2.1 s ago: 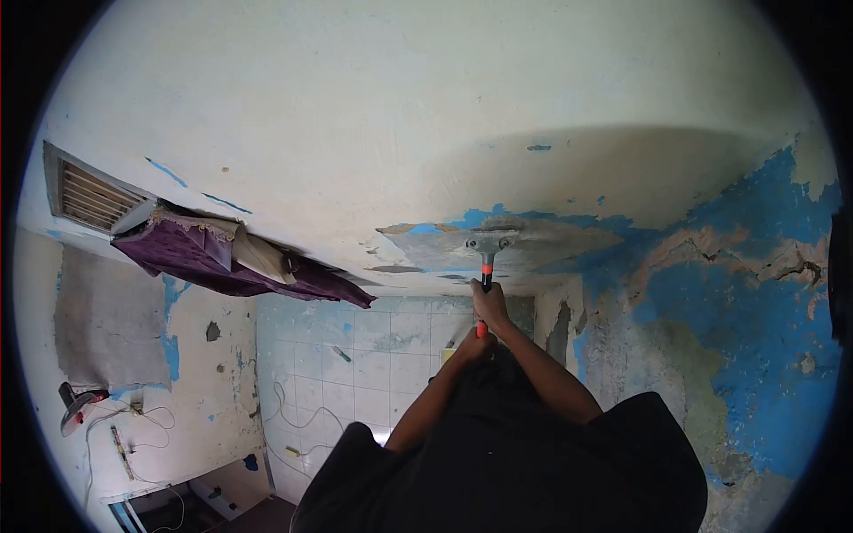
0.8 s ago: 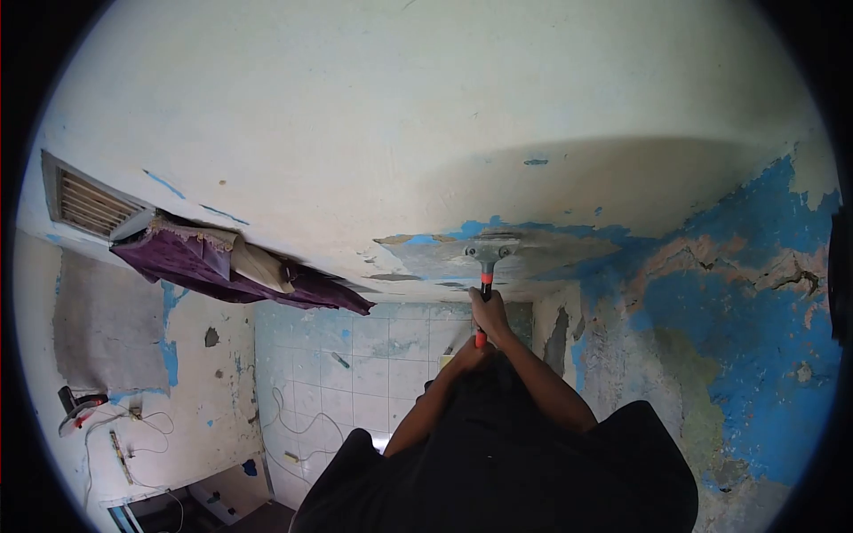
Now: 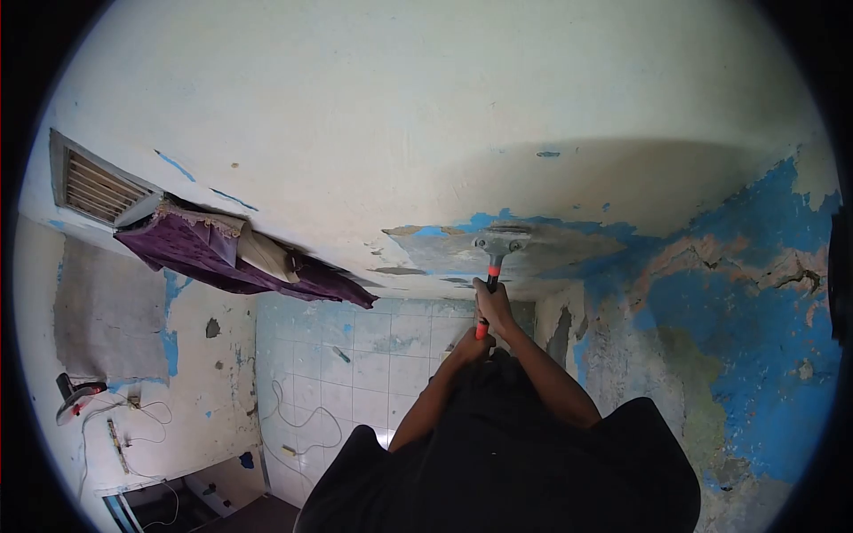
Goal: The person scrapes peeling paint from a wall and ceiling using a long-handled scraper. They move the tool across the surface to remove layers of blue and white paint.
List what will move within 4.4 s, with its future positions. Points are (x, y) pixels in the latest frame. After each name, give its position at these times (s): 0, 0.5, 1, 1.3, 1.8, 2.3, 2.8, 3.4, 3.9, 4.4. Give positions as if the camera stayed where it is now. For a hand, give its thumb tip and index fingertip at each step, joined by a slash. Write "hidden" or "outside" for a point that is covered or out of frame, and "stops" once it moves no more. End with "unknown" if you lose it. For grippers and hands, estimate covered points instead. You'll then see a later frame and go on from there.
left hand: (492, 342)/(489, 346) (494, 335)/(490, 340) (493, 337)/(488, 342) (492, 334)/(488, 338) (493, 335)/(489, 341) (501, 332)/(498, 334) (502, 337)/(501, 339) (505, 334)/(504, 338) (499, 338)/(494, 342) (494, 343)/(490, 348)

